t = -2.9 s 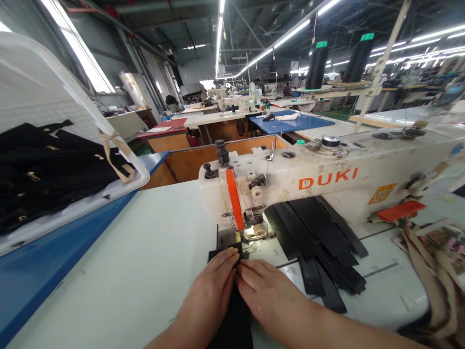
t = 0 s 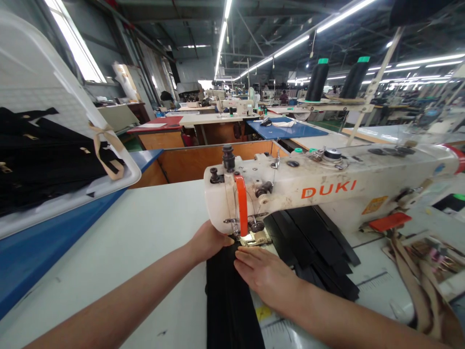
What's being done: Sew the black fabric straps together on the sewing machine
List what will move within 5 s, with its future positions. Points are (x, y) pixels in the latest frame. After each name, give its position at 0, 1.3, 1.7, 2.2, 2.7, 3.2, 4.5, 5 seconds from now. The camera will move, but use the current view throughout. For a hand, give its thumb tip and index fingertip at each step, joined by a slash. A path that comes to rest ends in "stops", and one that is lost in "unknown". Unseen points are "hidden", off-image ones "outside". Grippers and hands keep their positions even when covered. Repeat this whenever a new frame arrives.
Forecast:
black fabric strap panel with zipper: (230, 299) (233, 305) (236, 304) (235, 309) (237, 305) (235, 305) (232, 300) (230, 283)
left hand: (228, 242)/(232, 239) (229, 234)/(237, 224) outside/(248, 306) outside outside outside unknown
right hand: (239, 275)/(235, 266) (239, 270)/(236, 260) (258, 309)/(242, 293) outside outside outside outside (264, 345)/(257, 335)

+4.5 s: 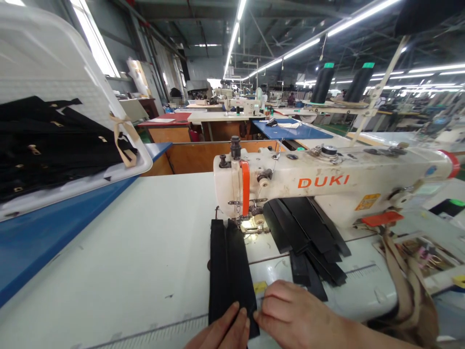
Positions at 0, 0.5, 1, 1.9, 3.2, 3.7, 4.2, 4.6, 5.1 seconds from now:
black fabric strap panel with zipper: (230, 274) (229, 261) (227, 252) (225, 234) hidden (162, 328) outside outside outside
right hand: (262, 329)/(256, 324) (256, 312)/(251, 305) (253, 285)/(247, 281) (248, 247)/(243, 242) (245, 273)/(239, 276) (231, 312)/(214, 280) (209, 302)/(210, 290) (227, 287)/(219, 281) (218, 291)/(219, 279)

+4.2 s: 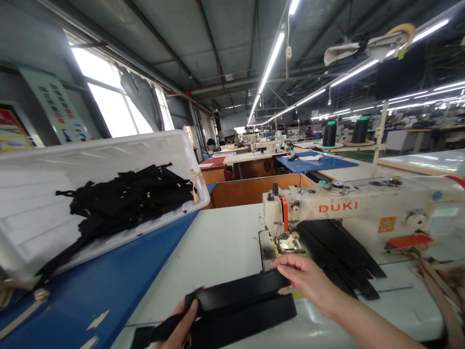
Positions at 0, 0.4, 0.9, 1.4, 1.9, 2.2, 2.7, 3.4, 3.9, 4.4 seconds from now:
black fabric strap panel with zipper: (240, 306) (243, 308) (248, 312) (242, 305) (240, 306) (237, 310) (232, 316) (232, 310) (234, 312) (235, 318)
right hand: (276, 267)/(272, 270) (282, 267)/(276, 269) (278, 267)/(274, 270) (273, 276)/(271, 261) (269, 291)/(265, 280) (267, 283)/(278, 301) (265, 290)/(273, 307) (267, 282)/(256, 299) (266, 326)/(253, 299) (274, 318)/(265, 303)

